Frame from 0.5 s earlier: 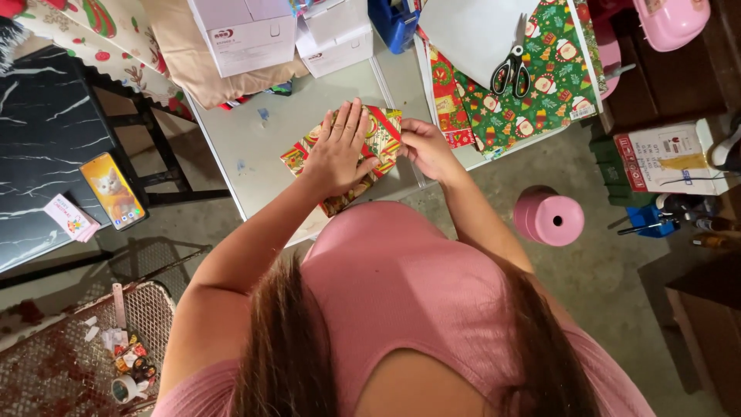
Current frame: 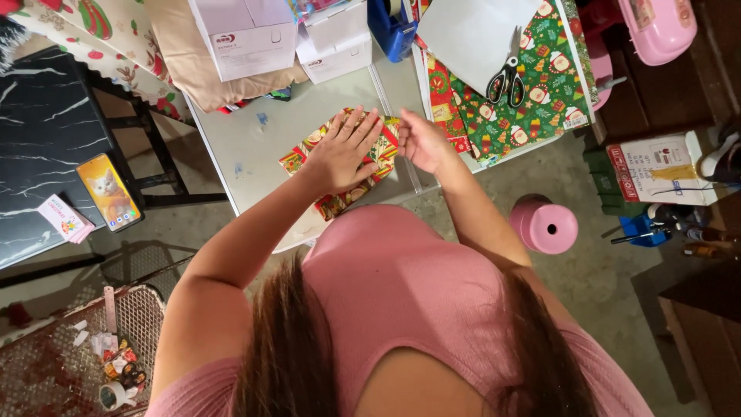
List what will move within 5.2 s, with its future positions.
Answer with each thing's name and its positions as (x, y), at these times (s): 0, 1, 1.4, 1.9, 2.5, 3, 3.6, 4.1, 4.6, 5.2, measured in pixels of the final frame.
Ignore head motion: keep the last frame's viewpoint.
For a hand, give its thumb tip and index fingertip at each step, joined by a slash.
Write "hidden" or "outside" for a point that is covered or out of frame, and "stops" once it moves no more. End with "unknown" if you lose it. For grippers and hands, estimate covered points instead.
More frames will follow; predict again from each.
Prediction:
left hand: (380, 167)/(384, 123) (326, 144)/(331, 120) (309, 154)/(314, 120) (314, 136)/(291, 116) (346, 157)/(347, 130) (332, 153)/(327, 143) (323, 139)/(313, 131) (325, 133)/(315, 124) (332, 109)/(318, 104) (316, 142)/(290, 136)
right hand: (399, 113)/(396, 124) (385, 124)/(396, 128) (393, 123)/(391, 117) (377, 141)/(373, 126) (375, 137)/(368, 132) (330, 175)/(323, 167) (322, 171)/(324, 138) stops

